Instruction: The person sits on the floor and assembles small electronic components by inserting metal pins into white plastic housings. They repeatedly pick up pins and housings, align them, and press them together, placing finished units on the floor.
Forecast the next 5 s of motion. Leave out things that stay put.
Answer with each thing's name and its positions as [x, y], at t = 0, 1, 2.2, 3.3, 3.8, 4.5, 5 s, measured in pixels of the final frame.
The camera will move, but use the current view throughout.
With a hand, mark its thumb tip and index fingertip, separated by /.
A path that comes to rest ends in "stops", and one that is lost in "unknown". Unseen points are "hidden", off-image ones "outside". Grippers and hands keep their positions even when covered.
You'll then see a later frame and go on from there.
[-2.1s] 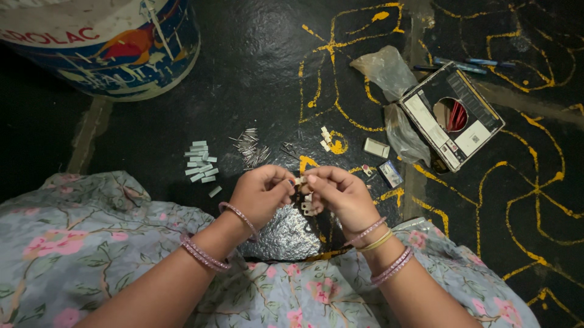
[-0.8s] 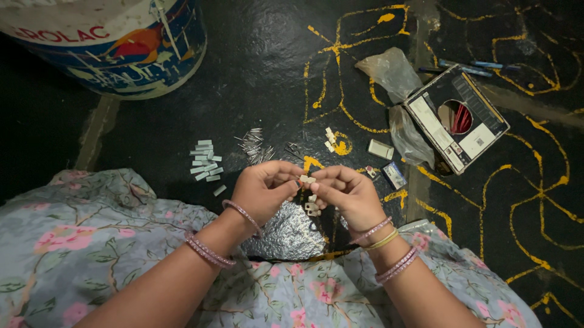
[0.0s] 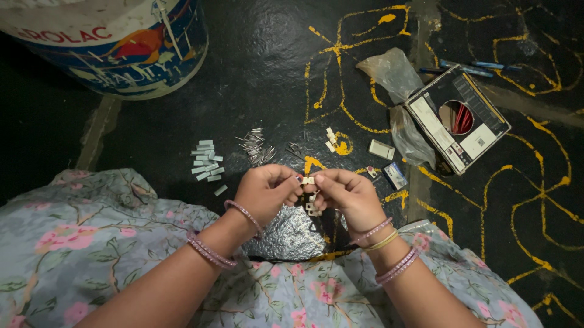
small white plastic housing: [308, 180] [303, 191] hidden [344, 152] [337, 150] [340, 147] [339, 146]
left hand: [297, 180]/[300, 182] [285, 170]/[286, 163] [282, 171]/[284, 168] [282, 172]/[284, 169] [282, 172]/[284, 168] [285, 175]/[286, 173] [287, 173]/[289, 170]
right hand: [323, 178]/[314, 180] [332, 174]/[331, 169] [305, 197]/[305, 186] [351, 150]/[355, 149] [344, 154]/[347, 149] stops

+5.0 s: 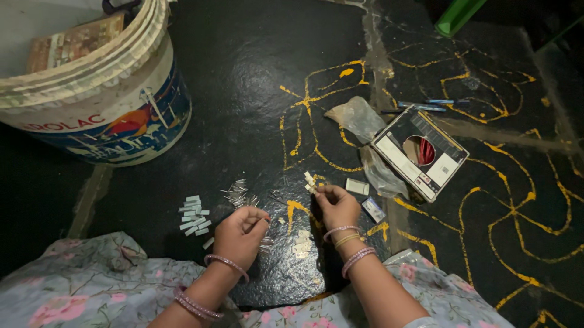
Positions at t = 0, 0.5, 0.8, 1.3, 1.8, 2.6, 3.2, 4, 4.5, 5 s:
white housing with dark center: [349, 209] [349, 209] [349, 209] [349, 209] [349, 209] [351, 202] [353, 198] [344, 186] [341, 186] [328, 198]
right hand: [318, 194]/[320, 190] [315, 195]/[317, 191] [321, 192]/[322, 188] [392, 186]/[394, 180] [367, 205]/[370, 199] [345, 210]/[344, 203] [357, 198]/[354, 190] [356, 189]/[354, 183] [352, 190]/[349, 186] [339, 199]/[335, 194]

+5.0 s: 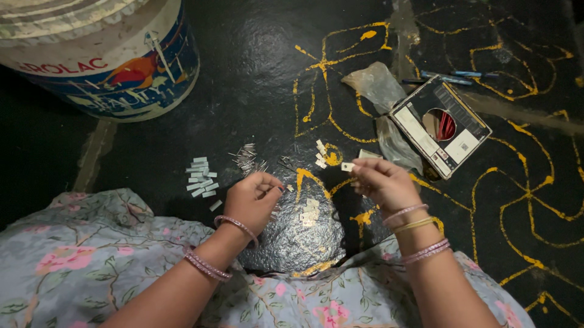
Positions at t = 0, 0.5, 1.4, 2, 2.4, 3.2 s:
white housing with dark center: [348, 167] [315, 203] [312, 203] [312, 203] [312, 203] hidden
tiny metal pin: hidden hidden hidden hidden [320, 185] [293, 187]
right hand: [359, 169]/[354, 164] [325, 205]/[325, 200] [360, 188]/[358, 182] [353, 185]/[354, 183] [325, 185]/[324, 188] [301, 191]/[298, 186]

